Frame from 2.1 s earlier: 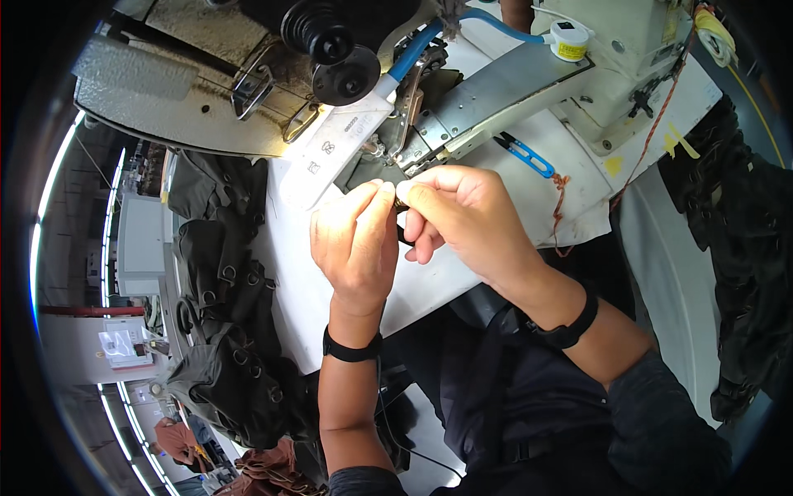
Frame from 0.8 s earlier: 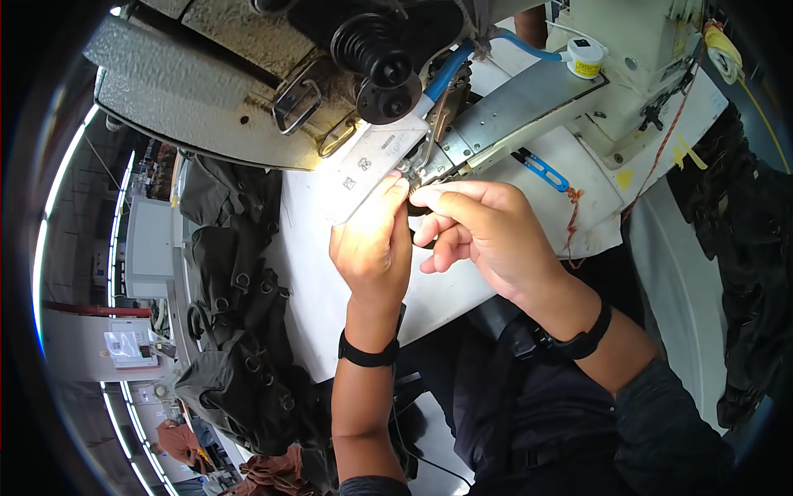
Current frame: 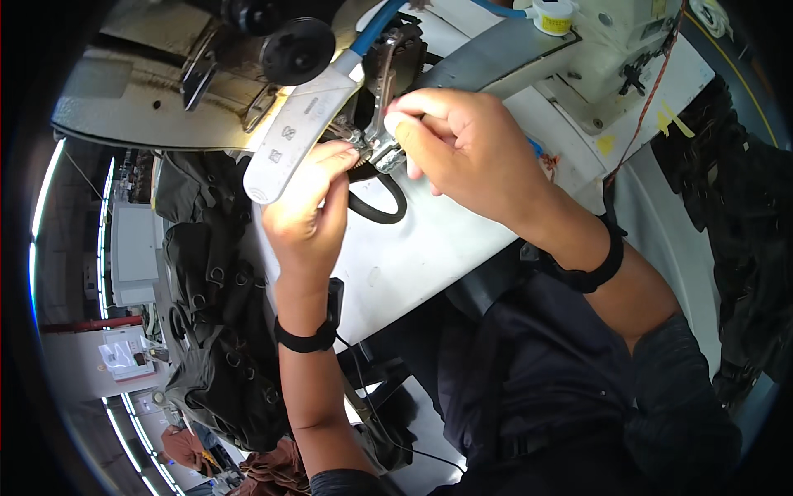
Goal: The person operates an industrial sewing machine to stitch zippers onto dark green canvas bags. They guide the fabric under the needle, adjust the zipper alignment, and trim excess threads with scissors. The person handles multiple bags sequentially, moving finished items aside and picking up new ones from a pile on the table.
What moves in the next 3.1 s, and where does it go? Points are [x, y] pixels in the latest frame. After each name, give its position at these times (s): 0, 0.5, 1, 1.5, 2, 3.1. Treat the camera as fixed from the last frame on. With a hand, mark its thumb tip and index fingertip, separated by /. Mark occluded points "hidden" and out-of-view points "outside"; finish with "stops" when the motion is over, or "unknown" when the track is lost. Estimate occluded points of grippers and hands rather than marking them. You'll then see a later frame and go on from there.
dark green canvas bag with zipper: [353, 171] [348, 165] [356, 174] [355, 172] [345, 172] [322, 166]
right hand: [399, 123]/[397, 129] [377, 120]/[415, 143] [376, 117]/[410, 141] [382, 119]/[416, 143] [383, 119]/[415, 141] [669, 4]/outside

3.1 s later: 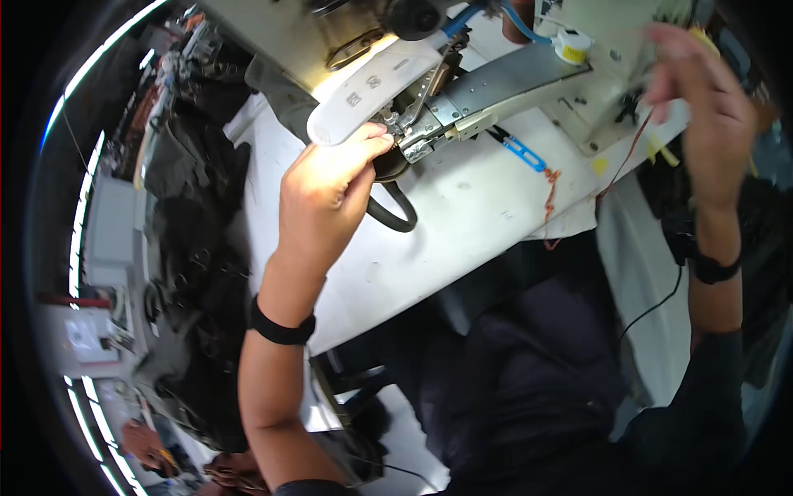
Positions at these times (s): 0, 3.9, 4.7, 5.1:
dark green canvas bag with zipper: [347, 149] [359, 157] [307, 182] [304, 199]
left hand: [357, 163]/[381, 143] [357, 168]/[377, 142] [327, 215]/[346, 171] [263, 253]/[254, 218]

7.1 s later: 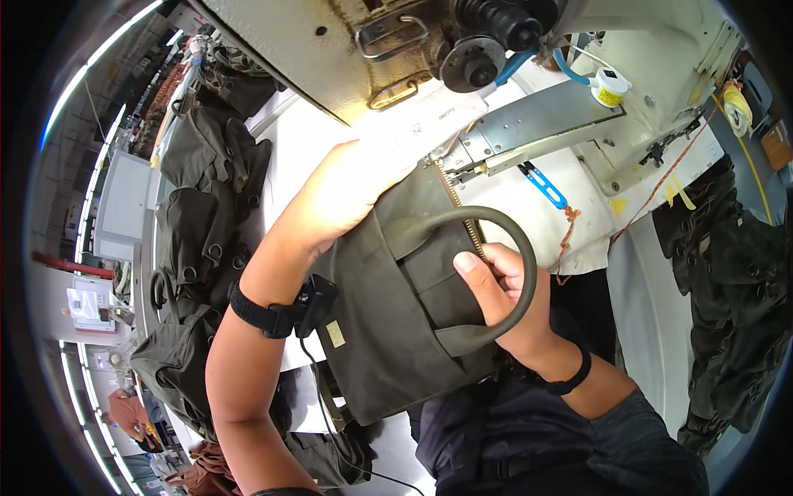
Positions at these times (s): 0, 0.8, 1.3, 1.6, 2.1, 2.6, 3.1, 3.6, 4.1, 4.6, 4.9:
dark green canvas bag with zipper: [403, 295] [394, 284] [395, 257] [389, 255] [436, 283] [420, 322] [416, 319] [386, 300] [416, 296] [416, 294] [413, 276]
left hand: [409, 165]/[420, 138] [399, 151]/[403, 129] [369, 150]/[373, 124] [352, 137]/[354, 116] outside [490, 387]/[504, 375] [463, 338]/[476, 327] [481, 326]/[505, 294] [377, 332]/[364, 319] [512, 348]/[464, 272] [518, 357]/[461, 276]
right hand: [461, 258]/[475, 283] [458, 219]/[470, 247] [439, 224]/[454, 243] [463, 278]/[461, 272] [483, 307]/[482, 310] [500, 306]/[499, 318] [499, 314]/[488, 334] [487, 319]/[489, 346] [487, 323]/[496, 345] [504, 327]/[506, 350] [504, 337]/[506, 363]

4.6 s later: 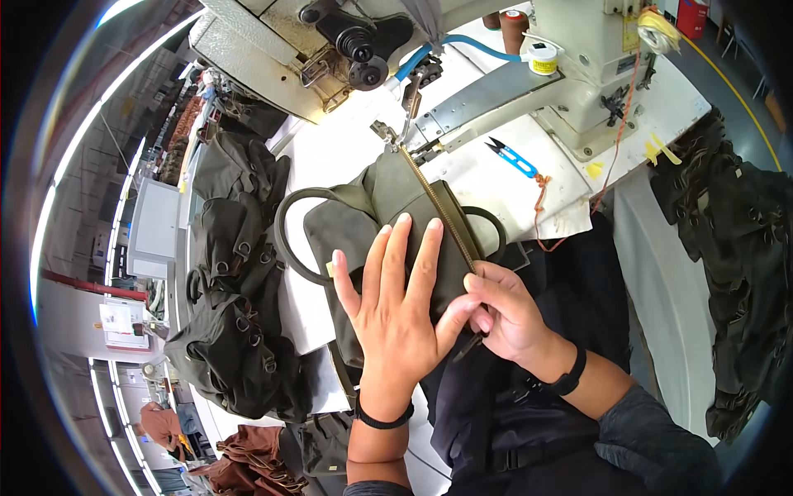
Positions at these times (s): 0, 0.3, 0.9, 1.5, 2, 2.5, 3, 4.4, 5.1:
dark green canvas bag with zipper: [390, 248] [389, 236] [379, 220] [379, 212] [375, 208] [364, 192] [336, 175] [341, 184] [338, 181]
left hand: [475, 291]/[428, 229] [479, 298]/[428, 234] [461, 268]/[409, 209] [455, 257]/[399, 188] [450, 238]/[401, 178] [437, 219]/[407, 177] [414, 183]/[390, 167] [396, 184]/[394, 166] [392, 171]/[391, 157]
right hand: [471, 277]/[477, 300] [471, 285]/[479, 312] [453, 263]/[459, 291] [442, 244]/[448, 268] [440, 225]/[444, 251] [429, 198]/[436, 227] [416, 162]/[408, 178] [414, 169]/[408, 179] [435, 135]/[439, 129]

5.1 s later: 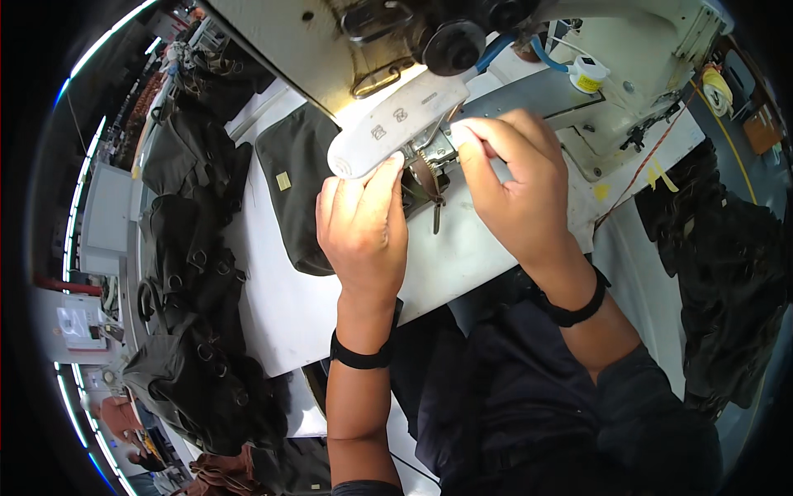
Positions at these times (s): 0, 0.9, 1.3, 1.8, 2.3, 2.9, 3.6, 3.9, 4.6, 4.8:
dark green canvas bag with zipper: [325, 186] [336, 192] [352, 194] [423, 275] [409, 288] [408, 285] [410, 287] [412, 280] [414, 287] [415, 281]
left hand: [394, 177]/[397, 159] [392, 170]/[396, 150] [350, 226]/[330, 183] [412, 245]/[366, 235] [401, 169]/[404, 172] [387, 164]/[400, 159] [403, 178]/[406, 136] [391, 169]/[401, 151] [379, 161]/[394, 140] [387, 155]/[399, 137]
right hand: [461, 141]/[467, 134] [423, 127]/[439, 134] [417, 135]/[435, 130] [428, 134]/[442, 127] [444, 192]/[450, 176] [468, 128]/[446, 125] [428, 131]/[452, 130] [429, 125]/[447, 124] [426, 127]/[441, 117] [586, 116]/[582, 90]

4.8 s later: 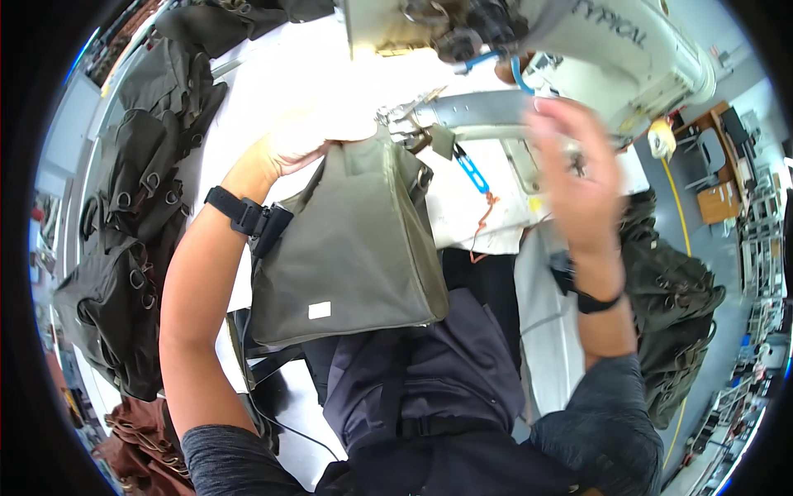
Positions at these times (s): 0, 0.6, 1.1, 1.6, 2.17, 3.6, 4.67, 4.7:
dark green canvas bag with zipper: [353, 242] [349, 248] [362, 249] [360, 251] [363, 249] [344, 254] [374, 250] [375, 249]
left hand: [358, 123]/[371, 111] [363, 134]/[378, 121] [354, 133]/[366, 115] [344, 129]/[359, 121] [348, 126]/[363, 120] [301, 133]/[309, 123] [356, 167]/[351, 152] [357, 167]/[351, 151]
right hand: [536, 128]/[539, 108] [676, 30]/[671, 40] [712, 58]/[705, 59] [701, 93]/[684, 89] [694, 98]/[674, 100] [650, 163]/[630, 147] [393, 173]/[380, 174] [393, 172]/[381, 176]

